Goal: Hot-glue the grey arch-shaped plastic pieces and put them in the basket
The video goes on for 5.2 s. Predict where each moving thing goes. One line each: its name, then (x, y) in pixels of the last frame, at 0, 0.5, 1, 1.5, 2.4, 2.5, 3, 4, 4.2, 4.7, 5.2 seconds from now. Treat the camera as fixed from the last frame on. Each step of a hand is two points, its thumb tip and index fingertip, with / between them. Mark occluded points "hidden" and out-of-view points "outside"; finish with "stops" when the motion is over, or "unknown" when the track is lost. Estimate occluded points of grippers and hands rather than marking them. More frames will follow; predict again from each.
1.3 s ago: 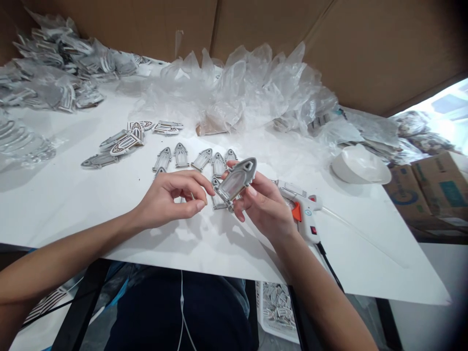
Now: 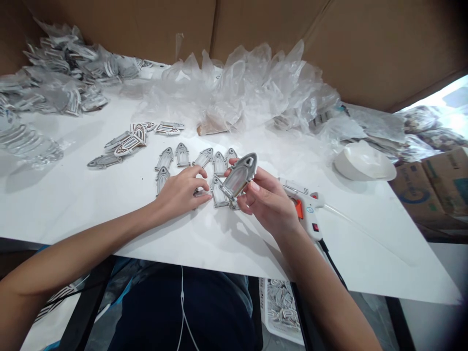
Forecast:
grey arch-shaped plastic piece: (239, 176) (243, 175) (244, 176) (257, 181) (255, 195) (254, 197) (250, 197) (241, 187) (243, 189) stops
left hand: (210, 194)/(206, 194) (211, 183)/(210, 189) (211, 179)/(205, 185) (264, 130)/(276, 105) (252, 179)/(258, 185) (250, 176)/(262, 185) (258, 174)/(260, 183) (230, 144)/(243, 127) (229, 146)/(244, 129) (230, 149)/(244, 136) (240, 174)/(268, 163)
right hand: (247, 182)/(229, 160) (250, 181)/(232, 159) (253, 177)/(231, 159) (278, 180)/(240, 165) (265, 193)/(244, 191) (263, 193)/(238, 190) (260, 191)/(234, 186) (253, 197)/(226, 172) (247, 202)/(227, 176) (240, 207)/(223, 185) (244, 204)/(228, 195)

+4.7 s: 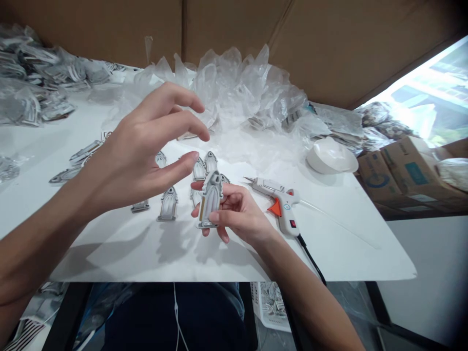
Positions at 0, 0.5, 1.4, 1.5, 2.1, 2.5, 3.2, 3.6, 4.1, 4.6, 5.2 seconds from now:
grey arch-shaped plastic piece: (211, 201) (209, 198) (213, 210) (215, 211) (215, 213) (215, 216) (213, 218) (214, 218) (224, 173) (188, 207) (186, 212)
left hand: (194, 156)/(206, 142) (208, 181)/(235, 167) (220, 188)/(244, 179) (222, 189)/(245, 180) (220, 191)/(244, 183) (220, 194)/(246, 185) (218, 195)/(245, 185) (220, 197)/(245, 186) (179, 136)/(186, 119) (138, 162)/(144, 151) (148, 178)/(150, 158)
right hand: (209, 216)/(194, 192) (212, 212)/(198, 204) (210, 229)/(208, 236) (209, 227)/(207, 233) (212, 233)/(208, 235) (214, 235)/(208, 237) (213, 241)/(204, 234) (211, 240)/(205, 238) (210, 187)/(212, 185) (191, 215)/(190, 187) (244, 200)/(244, 197)

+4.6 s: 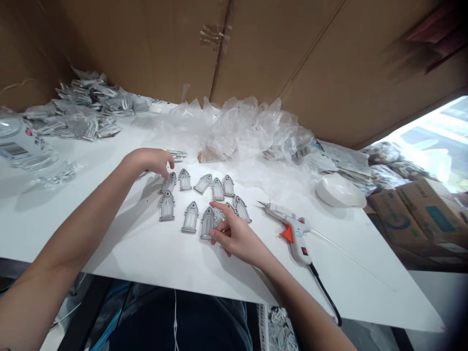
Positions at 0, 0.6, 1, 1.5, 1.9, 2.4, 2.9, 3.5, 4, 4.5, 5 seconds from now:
white hot glue gun with red trigger: (294, 226) (294, 226) (296, 226) (293, 220) (316, 197) (254, 181) (252, 183) (252, 183) (249, 184) stops
grey arch-shaped plastic piece: (169, 182) (169, 181) (172, 181) (182, 158) (189, 162) (199, 181) (199, 185) (198, 186) stops
left hand: (168, 178)/(171, 170) (175, 193)/(175, 176) (174, 191)/(177, 176) (188, 169)/(190, 154) (195, 161)/(194, 157) (201, 185)/(204, 177) (205, 190)/(203, 179) (202, 188)/(198, 178) (201, 190)/(198, 173) stops
right hand: (212, 231)/(210, 205) (261, 222)/(259, 220) (284, 231)/(301, 246) (284, 228)/(297, 234) (298, 204)/(298, 211) (239, 194)/(255, 190) (239, 197)/(255, 192) (240, 197)/(257, 192) (240, 198)/(255, 194) stops

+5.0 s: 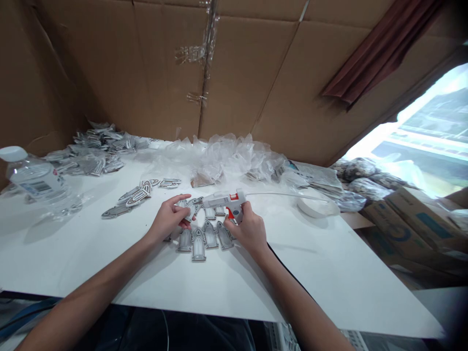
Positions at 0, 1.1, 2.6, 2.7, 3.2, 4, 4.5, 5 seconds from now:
left hand: (192, 210)/(191, 196) (190, 206)/(191, 195) (191, 202)/(193, 194) (191, 202)/(193, 195) (192, 202)/(194, 196) (191, 202)/(194, 196) stops

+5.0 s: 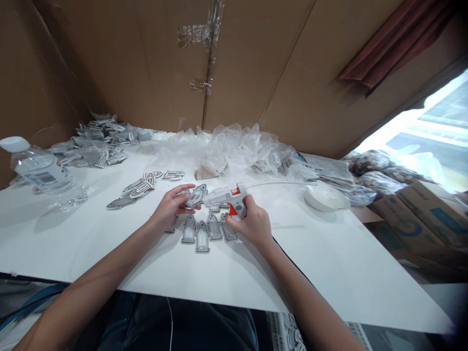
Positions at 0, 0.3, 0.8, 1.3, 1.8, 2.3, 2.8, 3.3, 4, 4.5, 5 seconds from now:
grey arch-shaped plastic piece: (197, 195) (197, 195) (196, 196) (171, 183) (170, 189) hidden hidden hidden hidden hidden hidden
left hand: (192, 194)/(195, 186) (192, 194)/(195, 186) (193, 194)/(194, 186) (168, 183)/(171, 175) (174, 190)/(170, 183) (188, 202)/(186, 188) (189, 202)/(179, 196) (185, 202)/(186, 201) (182, 197)/(189, 197) (181, 199)/(188, 192) (183, 201)/(187, 193)

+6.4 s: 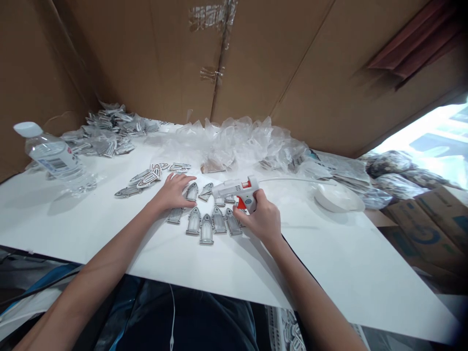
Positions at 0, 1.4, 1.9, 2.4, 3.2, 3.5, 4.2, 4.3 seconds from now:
grey arch-shaped plastic piece: (192, 192) (201, 189) stops
left hand: (195, 203)/(197, 180) (199, 204)/(208, 175) stops

